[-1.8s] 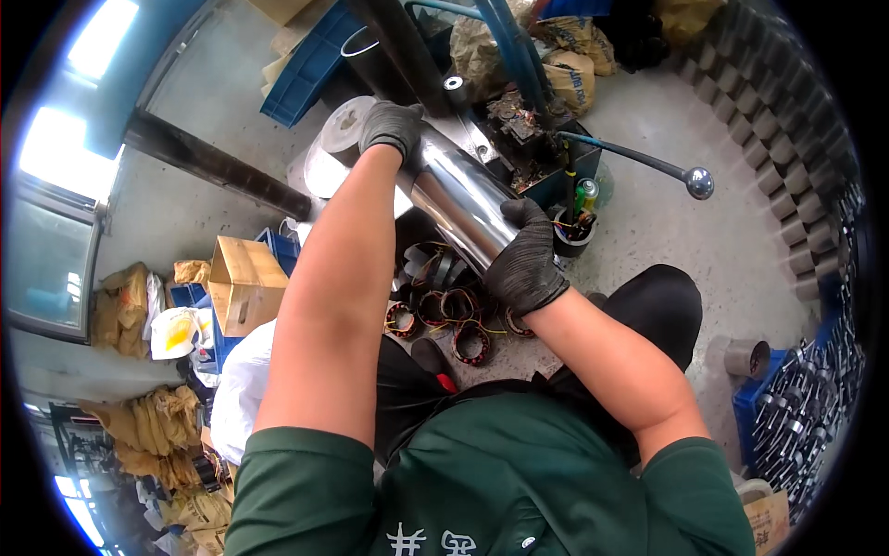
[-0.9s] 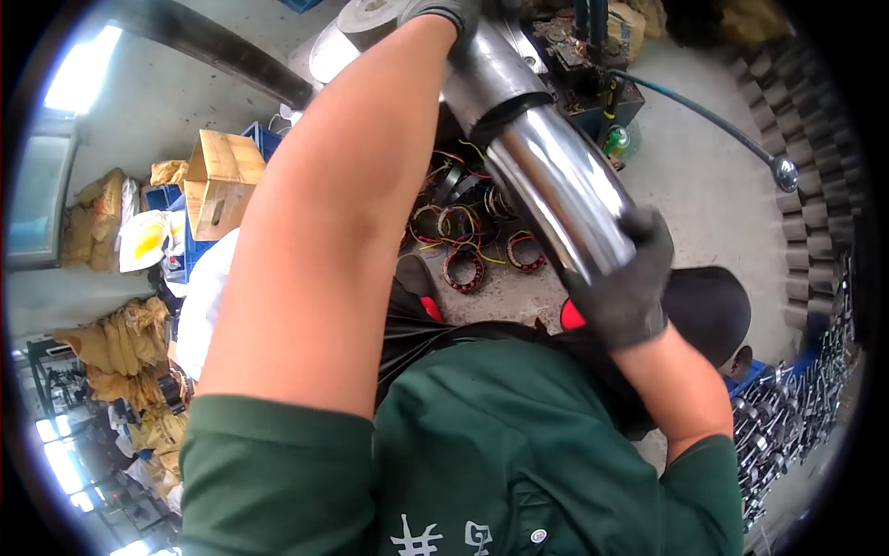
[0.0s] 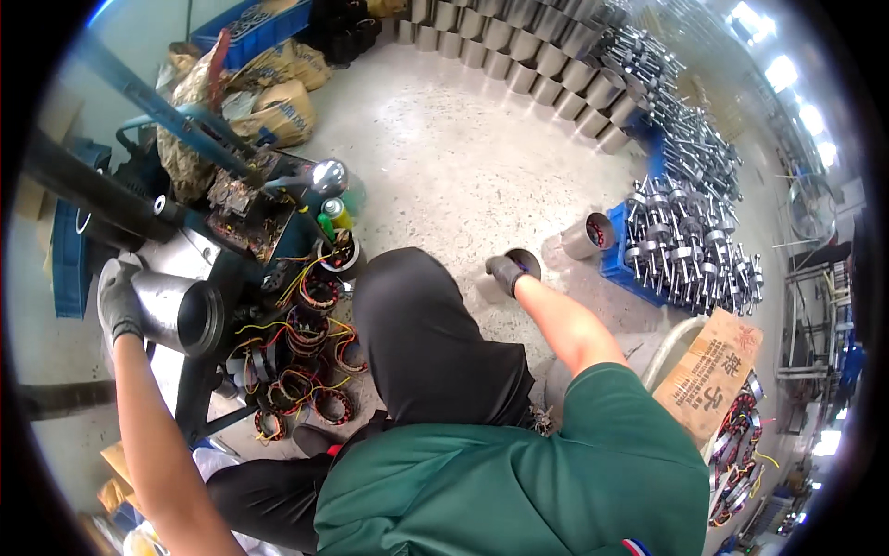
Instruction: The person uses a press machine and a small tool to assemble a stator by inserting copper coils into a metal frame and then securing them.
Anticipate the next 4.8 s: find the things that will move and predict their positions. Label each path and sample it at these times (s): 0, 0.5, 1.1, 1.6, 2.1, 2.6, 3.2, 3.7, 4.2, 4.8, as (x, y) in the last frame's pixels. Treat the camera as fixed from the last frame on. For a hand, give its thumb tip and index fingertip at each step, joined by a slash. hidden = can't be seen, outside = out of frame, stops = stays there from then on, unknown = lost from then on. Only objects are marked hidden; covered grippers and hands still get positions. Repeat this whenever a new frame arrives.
shiny steel motor housing: (513, 271) (544, 256) (578, 221) (504, 286) (504, 286) hidden hidden hidden hidden hidden
grey steel press sleeve: (175, 311) (162, 318) (172, 307) (206, 288) (183, 293) (197, 291) (187, 274) (109, 221) (109, 226) (82, 295)
left hand: (124, 260)/(121, 265) (116, 262)/(119, 274) (120, 264)/(123, 268) (122, 278)/(123, 280) (125, 280)/(131, 283) (126, 283)/(124, 288) (156, 308)/(178, 295) (106, 280)/(110, 254) (104, 322)/(112, 311) (87, 393)/(96, 381)
right hand: (502, 254)/(495, 260) (538, 268)/(539, 261) (557, 222)/(559, 213) (353, 236)/(338, 222) (185, 356)/(155, 309) (208, 314)/(216, 326) (157, 339)/(154, 310) (95, 304)/(88, 293) (82, 238)/(84, 250) (142, 332)/(124, 330)

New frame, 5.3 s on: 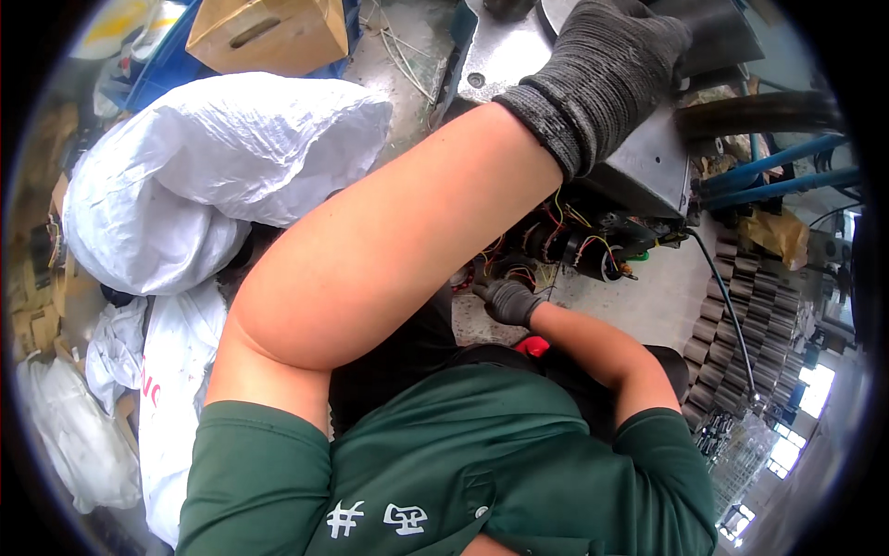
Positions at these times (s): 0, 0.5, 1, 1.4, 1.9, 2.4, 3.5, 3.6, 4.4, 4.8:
grey steel press sleeve: (711, 36) (706, 43) (683, 41) (698, 35) stops
stator ring with copper coils and wires: (465, 279) (451, 282) (535, 287) (695, 228) (721, 223) (717, 210) (678, 184) (680, 184) (674, 184) (698, 198)
left hand: (682, 32)/(682, 63) (675, 36)/(681, 66) (650, 48)/(640, 64) (665, 124)/(644, 116) (664, 251)/(683, 164) (661, 225)/(673, 155) (645, 199)/(641, 193) (646, 196)/(642, 191) (636, 183)/(620, 167) (631, 201)/(634, 135)
right hand: (490, 304)/(476, 288) (467, 294)/(456, 276) (546, 308)/(540, 282) (714, 239)/(691, 217) (729, 235)/(708, 213) (726, 226)/(707, 212) (658, 202)/(645, 186) (663, 201)/(644, 193) (689, 185)/(664, 179) (717, 197)/(687, 178)

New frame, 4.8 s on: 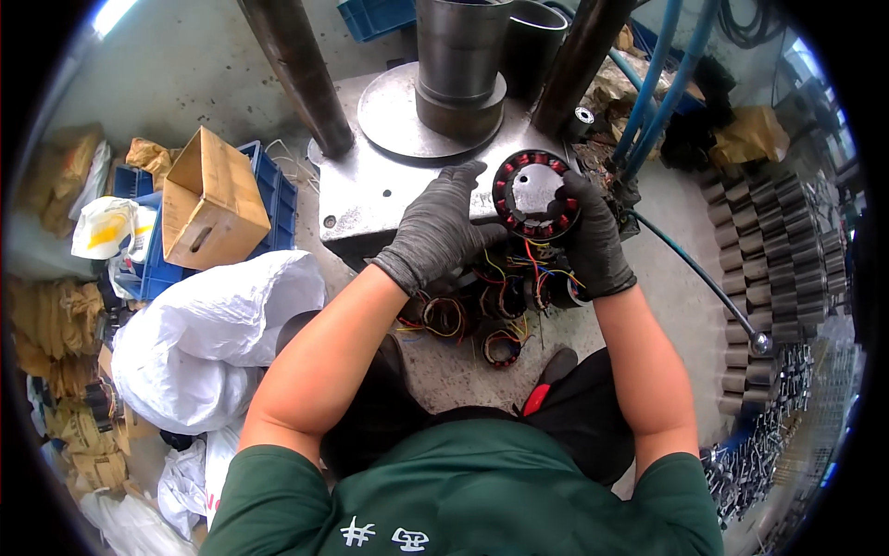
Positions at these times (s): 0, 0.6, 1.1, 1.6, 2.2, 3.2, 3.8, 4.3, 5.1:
stator ring with copper coils and wires: (536, 196) (531, 179) (529, 185) (479, 180) (422, 150) (460, 156) (503, 181) (450, 158) (463, 159)
thin metal pick tool: hidden hidden hidden hidden hidden (522, 200) (526, 208) (529, 215) (508, 225)
left hand: (499, 237)/(476, 177) (532, 236)/(499, 144) (518, 236)/(494, 144) (463, 201)/(469, 167) (417, 171)/(430, 157) (456, 189)/(448, 158) (483, 204)/(472, 176) (446, 185)/(449, 167) (458, 193)/(461, 163)
right hand: (572, 173)/(543, 178) (565, 221)/(562, 145) (527, 245)/(573, 139) (581, 169)/(588, 135) (588, 179)/(577, 165) (562, 240)/(544, 226) (524, 242)/(510, 225) (561, 254)/(546, 238) (532, 266)/(521, 247)

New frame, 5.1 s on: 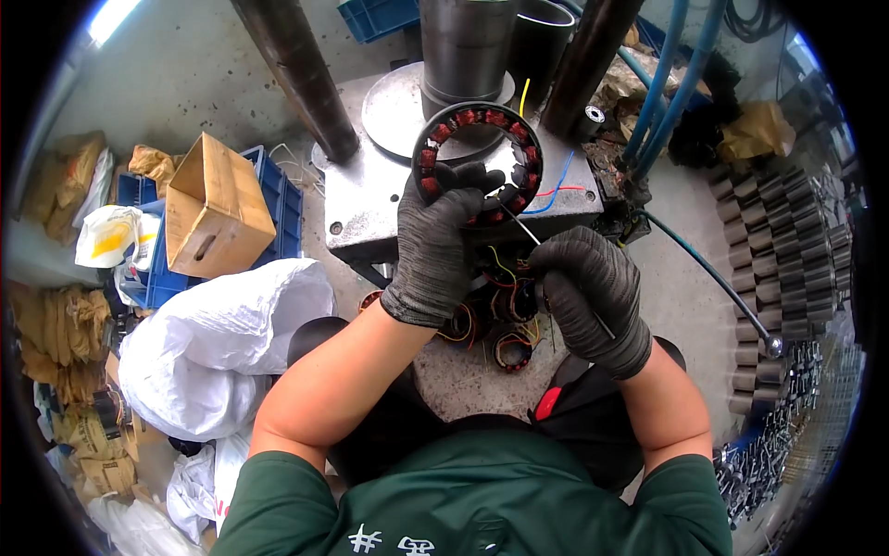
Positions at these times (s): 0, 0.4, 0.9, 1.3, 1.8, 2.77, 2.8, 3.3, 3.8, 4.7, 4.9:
stator ring with copper coils and wires: (478, 163) (468, 164) (478, 163) (514, 185) (473, 168) (474, 188) (475, 185) (497, 189) (514, 202) (528, 198) (539, 201)
thin metal pick tool: (526, 232) (523, 228) (510, 225) (521, 236) (562, 223) (526, 218) (529, 214) (586, 186) (590, 182) (579, 149) (574, 132)
left hand: (473, 198)/(475, 167) (463, 192)/(478, 172) (479, 197)/(460, 160) (496, 210)/(477, 170) (468, 198)/(469, 169) (480, 202)/(501, 194) (484, 201)/(506, 195) (482, 214)/(495, 186) (499, 233)/(503, 173) (450, 154)/(517, 166) (500, 174)/(536, 184)
right hand: (551, 275)/(540, 256) (545, 273)/(535, 257) (526, 268)/(517, 247) (531, 281)/(526, 255) (593, 258)/(578, 244) (560, 247)/(545, 241) (567, 249)/(553, 242) (625, 218)/(610, 199) (587, 205)/(576, 180) (581, 193)/(575, 169) (582, 179)/(575, 153)

